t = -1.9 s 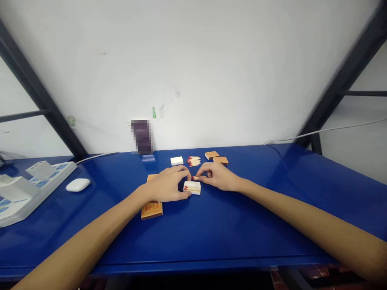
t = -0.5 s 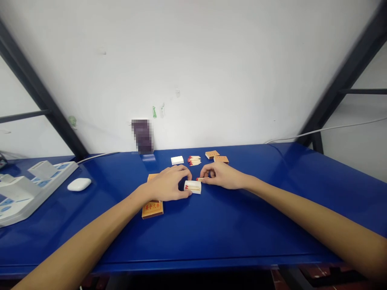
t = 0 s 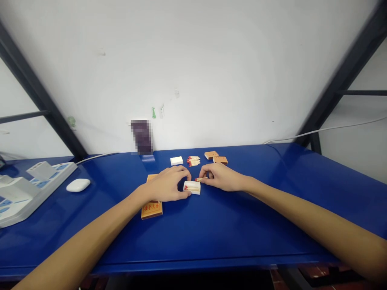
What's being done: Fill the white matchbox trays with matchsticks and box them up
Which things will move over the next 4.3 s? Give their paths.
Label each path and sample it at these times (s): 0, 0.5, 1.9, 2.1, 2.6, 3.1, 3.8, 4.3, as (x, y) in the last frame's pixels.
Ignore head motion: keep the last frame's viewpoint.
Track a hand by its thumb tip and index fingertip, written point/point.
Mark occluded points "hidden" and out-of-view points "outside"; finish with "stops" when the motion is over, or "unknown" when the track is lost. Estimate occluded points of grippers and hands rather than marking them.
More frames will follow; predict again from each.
small bunch of red-tipped matchsticks: (201, 180) (200, 178) (195, 186) (195, 186) hidden hidden hidden hidden
red-tipped matchstick: hidden hidden hidden hidden (199, 178) (200, 179) (209, 180) (204, 177)
left hand: (190, 193)/(190, 184) (190, 193)/(190, 184) (192, 192)/(190, 184) (195, 194)/(191, 185) (194, 193)/(190, 184) (188, 182)/(189, 185) (192, 187)/(190, 186) (194, 193)/(191, 185)
right hand: (198, 180)/(200, 182) (197, 180)/(199, 181) (193, 187)/(194, 188) (192, 188)/(192, 190) (201, 174)/(197, 176) (202, 179)/(201, 181) (212, 183)/(214, 184) (207, 180)/(210, 181)

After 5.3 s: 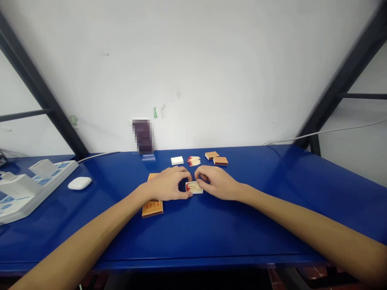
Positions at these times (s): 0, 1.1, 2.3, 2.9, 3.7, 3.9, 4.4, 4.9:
right hand: (199, 180)/(198, 181) (197, 178)/(192, 165) (198, 179)/(194, 170) stops

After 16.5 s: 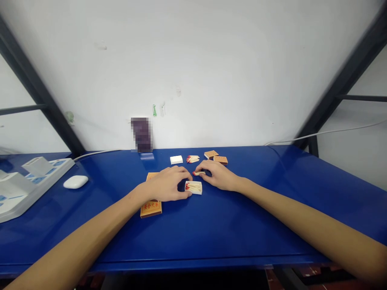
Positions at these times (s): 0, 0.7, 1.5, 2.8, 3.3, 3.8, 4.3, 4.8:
white matchbox tray: (193, 188) (193, 188) (194, 187) (195, 192) (193, 196) stops
bunch of red-tipped matchsticks: (198, 173) (200, 174) (200, 176) (193, 179) (192, 181) stops
left hand: (192, 194)/(192, 184) (191, 194)/(192, 184) (192, 194)/(192, 183) (188, 183)/(189, 180) stops
right hand: (200, 174)/(195, 174) (200, 176)/(196, 175) (203, 177)/(199, 178) (197, 179)/(193, 181) (194, 181)/(191, 184) stops

